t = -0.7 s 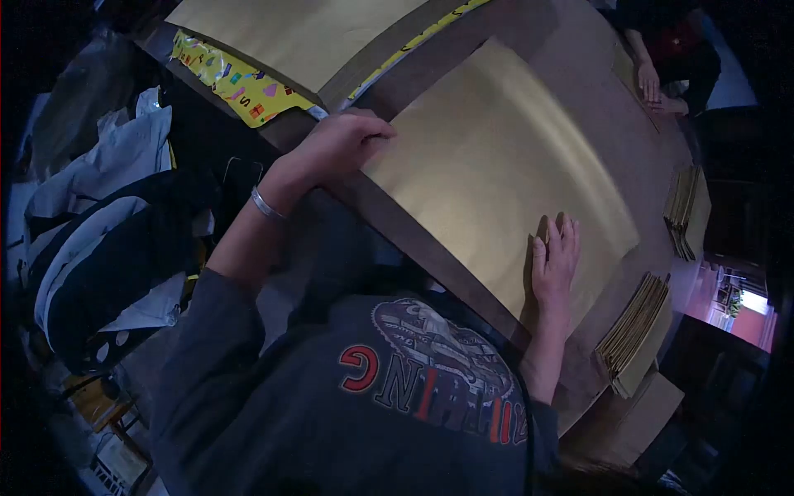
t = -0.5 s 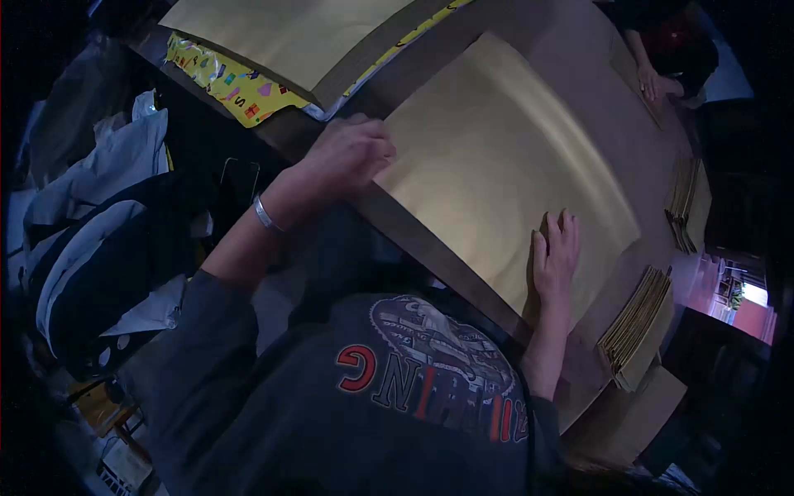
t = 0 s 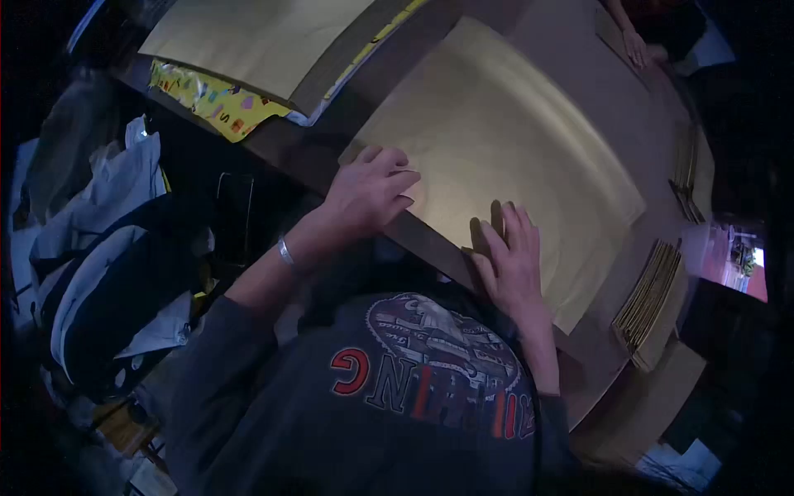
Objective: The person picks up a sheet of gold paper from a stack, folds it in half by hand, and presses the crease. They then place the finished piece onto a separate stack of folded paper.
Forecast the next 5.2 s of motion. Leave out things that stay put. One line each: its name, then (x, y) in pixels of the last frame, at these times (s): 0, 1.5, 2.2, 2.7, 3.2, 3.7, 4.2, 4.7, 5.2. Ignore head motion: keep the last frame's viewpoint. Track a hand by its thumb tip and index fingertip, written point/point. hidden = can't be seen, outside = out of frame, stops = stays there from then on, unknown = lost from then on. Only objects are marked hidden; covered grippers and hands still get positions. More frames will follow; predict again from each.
folded gold paper sheet: (494, 171) (537, 189) (533, 177) (524, 171) (539, 175) (532, 175) (519, 172) stops
left hand: (403, 202)/(413, 179) (458, 221)/(469, 215) (545, 164)/(555, 136) (545, 163)/(553, 133) (546, 163)/(556, 128) (545, 163)/(556, 128) (586, 159)/(601, 136) (549, 107)/(547, 75) (485, 50)/(476, 21)
right hand: (481, 255)/(490, 222) (516, 213)/(539, 187) (565, 152)/(584, 139) (607, 169)/(624, 166) (569, 134)/(586, 121) (613, 174)/(629, 174) (589, 149)/(599, 137) (587, 149)/(599, 136) (551, 108)/(565, 96)

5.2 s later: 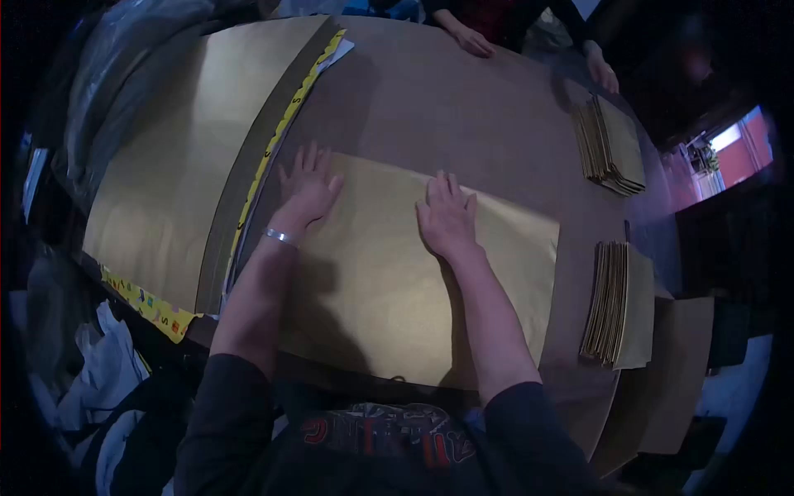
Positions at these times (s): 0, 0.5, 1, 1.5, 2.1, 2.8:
folded gold paper sheet: (416, 273) (428, 276) (424, 282) (415, 283) (388, 291) (432, 287)
left hand: (339, 178)/(324, 149) (329, 174)/(322, 149) (328, 172)/(320, 147) (339, 164)/(325, 153) (280, 275)/(278, 279) (324, 274)/(333, 268)
right hand: (420, 202)/(434, 177) (385, 192)/(397, 168) (519, 223)/(538, 208) (520, 223)/(544, 206) (512, 226)/(532, 211) (373, 344)/(376, 307)

